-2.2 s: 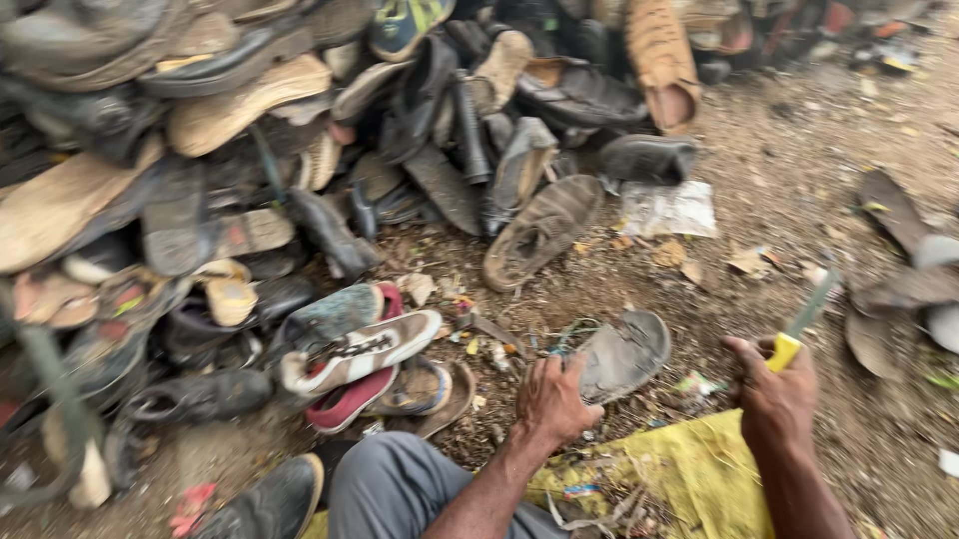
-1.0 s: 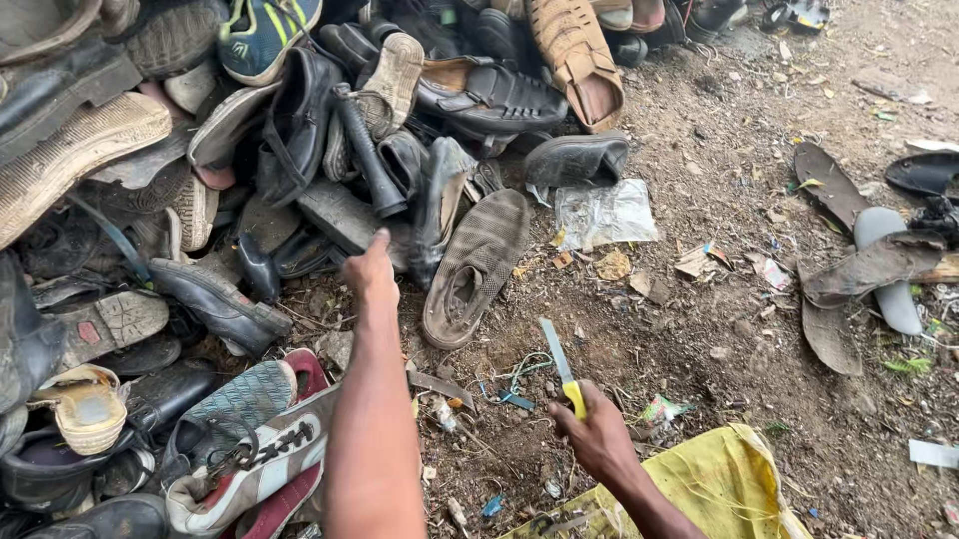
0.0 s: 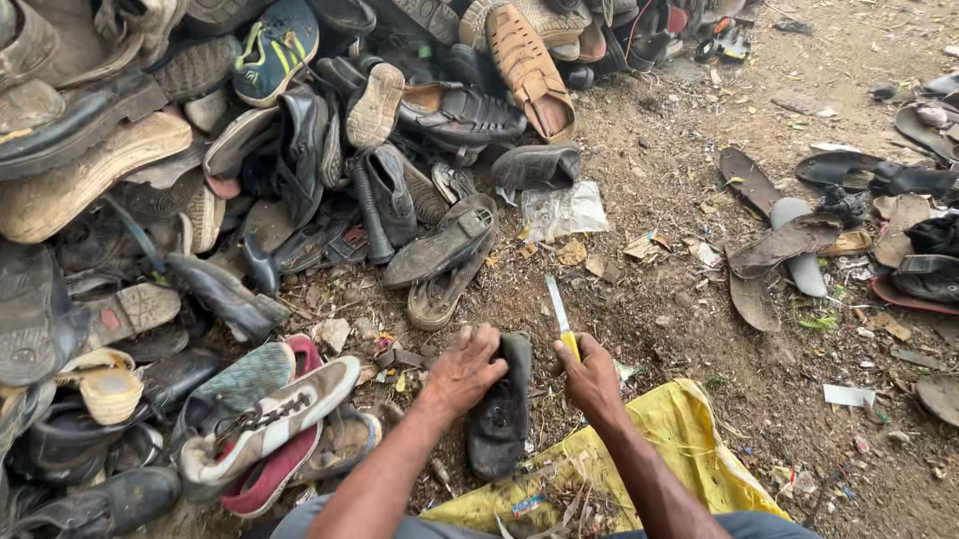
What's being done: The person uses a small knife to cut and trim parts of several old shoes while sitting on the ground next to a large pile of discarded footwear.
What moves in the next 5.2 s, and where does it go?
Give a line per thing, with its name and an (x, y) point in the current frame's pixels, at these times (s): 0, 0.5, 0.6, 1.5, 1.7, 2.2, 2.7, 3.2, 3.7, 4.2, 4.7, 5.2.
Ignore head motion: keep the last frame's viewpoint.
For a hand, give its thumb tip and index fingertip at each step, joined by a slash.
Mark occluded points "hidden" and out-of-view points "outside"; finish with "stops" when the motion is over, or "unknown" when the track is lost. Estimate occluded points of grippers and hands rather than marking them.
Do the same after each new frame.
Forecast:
yellow-handled knife: (563, 325) (544, 354) (525, 371) (550, 354) (537, 358) (534, 368) (567, 391) (557, 355) (556, 352) (554, 350) (555, 350) (555, 360)
black leather shoe: (501, 404) (491, 368) (492, 370) (487, 362) (490, 358) (496, 359) (502, 363) (494, 376) (492, 373) (489, 374) (504, 371) (495, 374)
left hand: (484, 366)/(494, 362) (495, 405)/(468, 398) (491, 409)/(470, 403) (500, 392)/(470, 375) (494, 381)/(479, 381) (495, 373)/(481, 382) (499, 371)/(486, 380) (546, 385)/(512, 325) (542, 380)/(515, 331) (531, 392)/(493, 368) (542, 392)/(503, 375) (535, 382)/(501, 376)
right hand: (560, 343)/(558, 348) (549, 355)/(543, 357) (534, 382)/(541, 386) (556, 368)/(562, 378) (545, 373)/(554, 382) (543, 381)/(548, 391) (582, 408)/(588, 426) (565, 366)/(571, 375) (561, 366)/(571, 376) (560, 362)/(566, 374) (562, 363)/(567, 373) (561, 373)/(569, 387)

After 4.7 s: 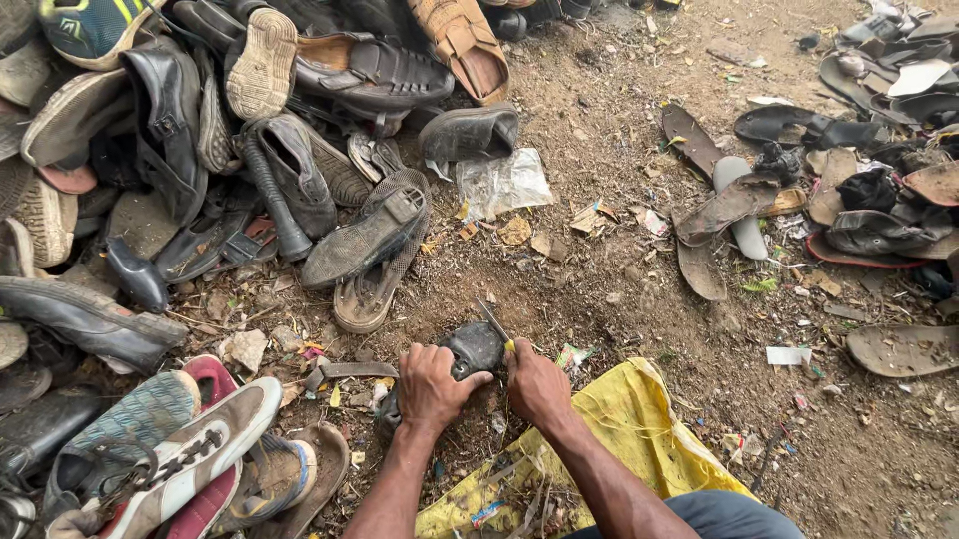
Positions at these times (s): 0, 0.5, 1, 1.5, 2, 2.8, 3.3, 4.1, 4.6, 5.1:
yellow-handled knife: (503, 335) (504, 345) (527, 383) (510, 386) (490, 420) (474, 423) (476, 420) (463, 477) (460, 485) (459, 464)
black leather shoe: (450, 367) (442, 371) (443, 379) (445, 378) (445, 370) (446, 382) (442, 379) (440, 386) (441, 377) (442, 375)
left hand: (492, 383)/(449, 369) (485, 373)/(447, 371) (487, 382)/(452, 381) (481, 371)/(448, 376) (472, 360)/(444, 365) (456, 345)/(437, 373) (447, 337)/(431, 370) (442, 334)/(431, 366) (433, 324)/(430, 355) (416, 320)/(425, 347)
right hand: (511, 348)/(517, 357) (511, 360)/(520, 372) (533, 386)/(541, 403) (512, 392)/(522, 416) (496, 422)/(497, 447) (472, 418)/(481, 442) (476, 430)/(475, 449) (461, 469)/(468, 491) (459, 503)/(465, 530) (454, 474)/(458, 502)

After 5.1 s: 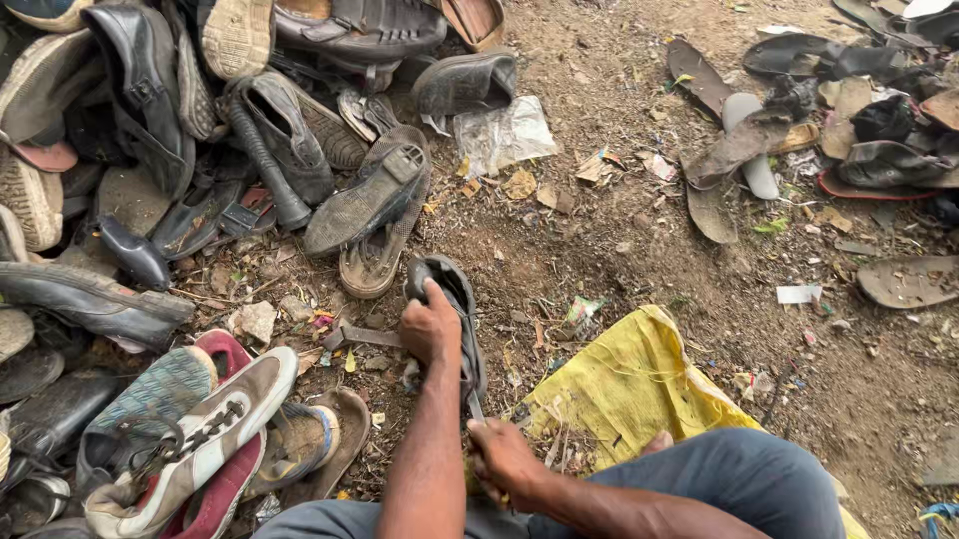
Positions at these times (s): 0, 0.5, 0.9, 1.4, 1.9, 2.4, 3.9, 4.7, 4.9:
yellow-handled knife: (478, 416) (471, 409) (514, 379) (523, 359) (508, 366) (495, 398) (502, 332) (496, 371) (514, 419)
black leather shoe: (456, 332) (451, 327) (453, 324) (443, 311) (445, 309) (446, 305) (469, 369) (474, 358) (469, 357)
left hand: (426, 279)/(437, 306) (415, 278)/(433, 300) (503, 387)/(487, 326) (530, 343)/(490, 318) (510, 322)/(488, 318) (504, 294)/(483, 303) (472, 323)/(463, 331) (465, 317)/(457, 318) (461, 314)/(448, 318)
right hand: (474, 426)/(479, 452) (466, 415)/(470, 442) (505, 387)/(530, 397) (513, 361)/(529, 386) (495, 375)/(504, 394) (485, 401)/(491, 422) (506, 335)/(509, 338) (496, 358)/(509, 384) (509, 415)/(519, 425)

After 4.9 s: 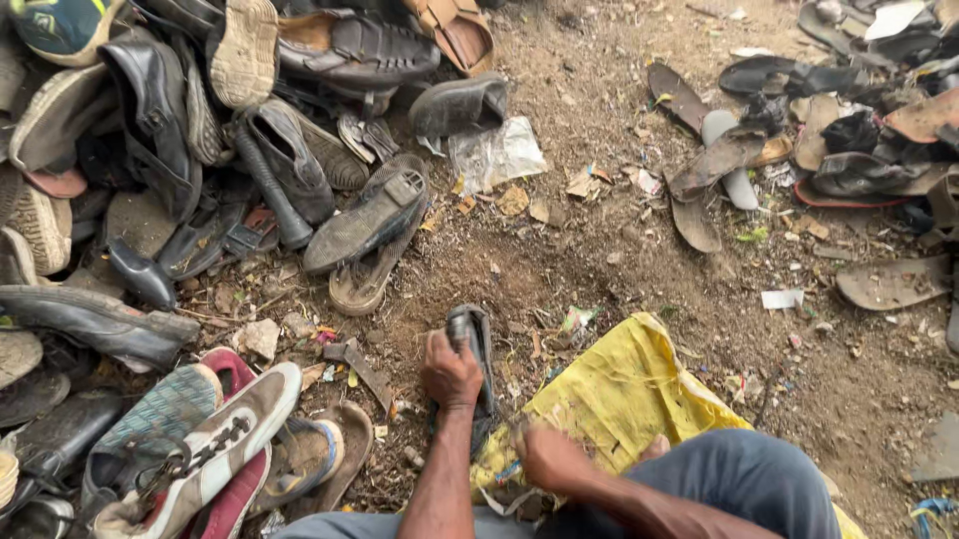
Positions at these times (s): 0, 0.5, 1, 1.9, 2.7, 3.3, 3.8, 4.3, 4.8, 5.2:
yellow-handled knife: (517, 434) (506, 433) (495, 465) (487, 502) (539, 340) (593, 325) (537, 289) (530, 284) (507, 294) (506, 305)
black leather shoe: (470, 374) (464, 372) (459, 375) (463, 369) (480, 370) (459, 348) (444, 369) (274, 529) hidden hidden
left hand: (461, 332)/(448, 336) (428, 324)/(416, 338) (423, 329)/(422, 340) (409, 325)/(418, 339) (469, 386)/(440, 331) (478, 376)/(446, 330) (469, 388)/(444, 333) outside/(303, 492) outside (360, 315)/(299, 253)
right hand: (512, 430)/(522, 440) (497, 432)/(519, 453) (491, 484)/(505, 510) (473, 513)/(481, 532) (498, 358)/(507, 346) (558, 322)/(567, 332) (512, 318)/(521, 323) (508, 313)/(525, 320) (490, 327)/(508, 331) (490, 333)/(505, 333)

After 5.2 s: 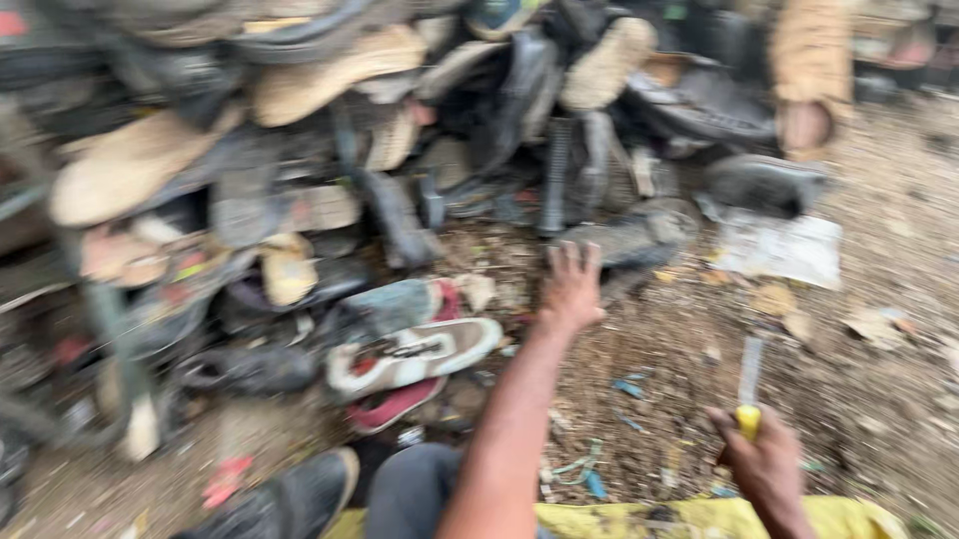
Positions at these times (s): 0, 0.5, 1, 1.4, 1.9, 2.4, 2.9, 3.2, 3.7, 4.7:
yellow-handled knife: (748, 400) (758, 410) (742, 435) (742, 431) (747, 426) (742, 423) (712, 431) (724, 478) outside (848, 421)
dusty dark shoe with heeled sole: (625, 243) (620, 321) (669, 365) (671, 371) (675, 378) (666, 383) (644, 375) (584, 354) (551, 356) (554, 320)
left hand: (603, 317)/(590, 241) (623, 395)/(613, 340) (689, 412)/(664, 343) (720, 441)/(723, 416) (718, 430)/(723, 420) (711, 421)/(708, 422) (621, 305)/(624, 337) (521, 263)/(526, 279) (523, 266)/(508, 274) (629, 436)/(612, 418)
right hand: (713, 413)/(726, 424) (724, 421)/(736, 441) (712, 431)/(728, 417) (715, 435)/(706, 427) (726, 434)/(718, 464) (718, 444)/(705, 466) (685, 439)/(674, 467) (699, 474)/(694, 510) outside (822, 434)/(805, 441)

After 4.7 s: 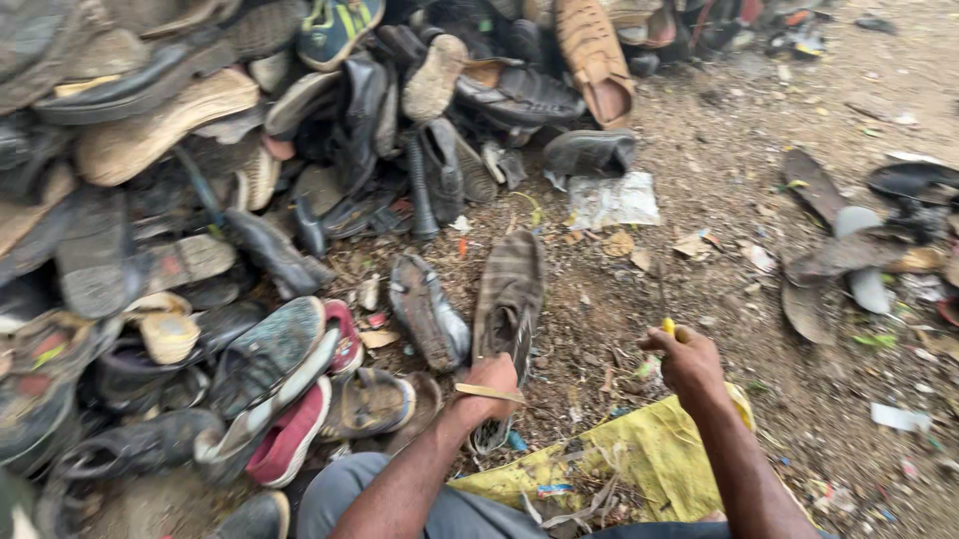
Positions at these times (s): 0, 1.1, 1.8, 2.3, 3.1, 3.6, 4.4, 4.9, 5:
yellow-handled knife: (665, 316) (627, 338) (951, 362) (655, 341) (649, 342) (669, 305) (645, 302) (610, 312) (611, 315)
dusty dark shoe with heeled sole: (429, 313) (428, 302) outside hidden hidden hidden hidden hidden hidden
brown mesh slip-on shoe: (508, 314) (508, 314) (508, 314) (508, 314) (508, 314) (508, 314) (273, 376) (269, 385) (269, 385)
black ribbed tube: (418, 184) (418, 184) (418, 184) (425, 177) (419, 274) stops
small grey and pink sandal: (391, 216) (391, 216) (391, 216) (397, 209) (404, 201) (605, 350) (586, 349) stops
left hand: (519, 391)/(503, 382) (447, 323)/(404, 315) (525, 368)/(517, 350) (445, 204)/(416, 186) (405, 230)/(397, 219) (573, 369)/(588, 347) (238, 416)/(228, 408) (391, 247)/(378, 231) (372, 229)/(357, 202)
right hand: (652, 333)/(644, 343) (615, 347)/(616, 356) (851, 392)/(853, 385) (629, 335)/(625, 330) (625, 342)/(619, 342) (662, 322)/(652, 323) (643, 319)/(633, 316) (612, 334)/(606, 339) (611, 336)/(604, 339)

